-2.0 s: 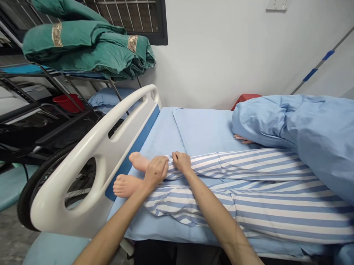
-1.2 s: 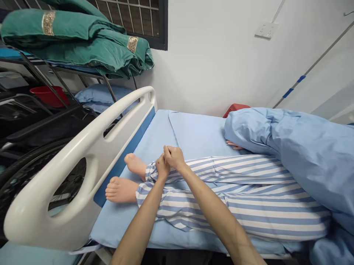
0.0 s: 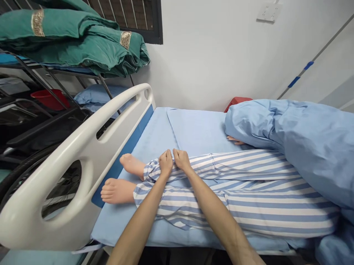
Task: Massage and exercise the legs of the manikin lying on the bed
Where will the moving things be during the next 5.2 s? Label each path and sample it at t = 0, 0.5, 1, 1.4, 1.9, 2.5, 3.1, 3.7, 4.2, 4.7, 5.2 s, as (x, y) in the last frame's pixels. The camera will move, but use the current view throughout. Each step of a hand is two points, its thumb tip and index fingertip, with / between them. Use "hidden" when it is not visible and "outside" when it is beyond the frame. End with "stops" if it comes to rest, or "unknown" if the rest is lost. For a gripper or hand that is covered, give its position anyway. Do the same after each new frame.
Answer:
left hand: (168, 151)/(170, 159) (174, 149)/(175, 158) (175, 148)/(175, 157) (180, 150)/(181, 159) (178, 150)/(182, 158) (184, 150)/(187, 159) (189, 145)/(192, 156) stops
right hand: (173, 151)/(173, 159) (176, 147)/(174, 157) (178, 150)/(176, 158) (183, 146)/(181, 156) (182, 149)/(181, 158) (188, 145)/(186, 154) (193, 146)/(191, 155) (192, 145)/(192, 154) (194, 148)/(191, 156) (191, 145)/(190, 154) (189, 148)/(189, 158)

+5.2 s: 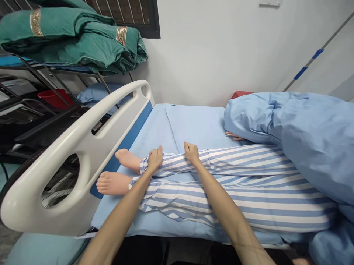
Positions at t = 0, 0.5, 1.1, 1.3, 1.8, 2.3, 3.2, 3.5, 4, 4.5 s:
right hand: (185, 142)/(185, 152) (159, 145)/(159, 153) (166, 145)/(165, 152) (161, 145)/(161, 153) (164, 145)/(163, 155) (157, 147)/(159, 152) (162, 144)/(159, 153) (166, 145)/(163, 153) (165, 142)/(158, 148) (168, 144)/(161, 151)

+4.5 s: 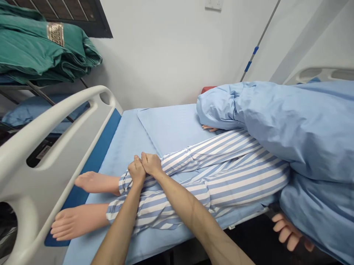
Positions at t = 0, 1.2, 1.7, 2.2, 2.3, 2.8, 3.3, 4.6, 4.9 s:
right hand: (145, 152)/(139, 162) (139, 179)/(146, 178) (143, 233)/(145, 214) (140, 155)/(142, 164) (142, 155)/(144, 164) (145, 150)/(148, 160) (153, 149)/(157, 158) (163, 144)/(165, 153) (162, 142)/(167, 151)

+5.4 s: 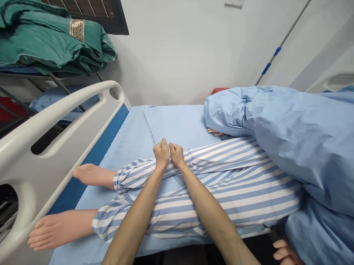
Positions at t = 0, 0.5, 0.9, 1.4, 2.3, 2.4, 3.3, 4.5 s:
left hand: (164, 141)/(166, 153) (169, 145)/(171, 155) (171, 139)/(175, 149) (177, 142)/(181, 151) (186, 139)/(190, 148) (187, 139)/(191, 148) (197, 138)/(199, 146) (210, 137)/(212, 147)
right hand: (170, 143)/(172, 153) (174, 141)/(178, 150) (180, 141)/(181, 151) (181, 140)/(185, 149) (191, 137)/(193, 146) (194, 137)/(196, 146) (202, 134)/(202, 144) (215, 135)/(214, 143)

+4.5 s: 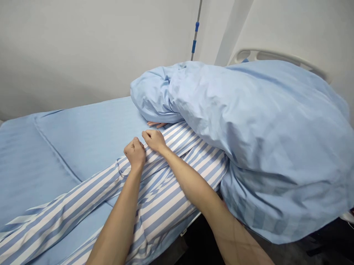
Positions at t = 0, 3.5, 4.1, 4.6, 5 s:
left hand: (135, 139)/(142, 149) (158, 124)/(163, 132) (63, 175)/(69, 189) outside (1, 225)/(19, 229)
right hand: (143, 133)/(146, 142) (160, 120)/(161, 128) (161, 124)/(159, 130) (161, 125)/(168, 132) (41, 180)/(63, 189)

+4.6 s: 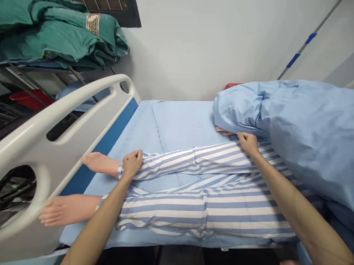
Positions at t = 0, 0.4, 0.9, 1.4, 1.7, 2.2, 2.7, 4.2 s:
left hand: (139, 149)/(138, 158) (141, 151)/(144, 158) (140, 144)/(141, 153) (146, 147)/(146, 155) (149, 146)/(148, 155) (159, 145)/(160, 154) (164, 142)/(162, 152) (183, 142)/(183, 151)
right hand: (239, 133)/(244, 142) (166, 138)/(170, 148) (145, 145)/(146, 155) (151, 143)/(152, 150) (157, 145)/(158, 153) (160, 142)/(161, 151) (173, 141)/(173, 151) (191, 134)/(193, 144)

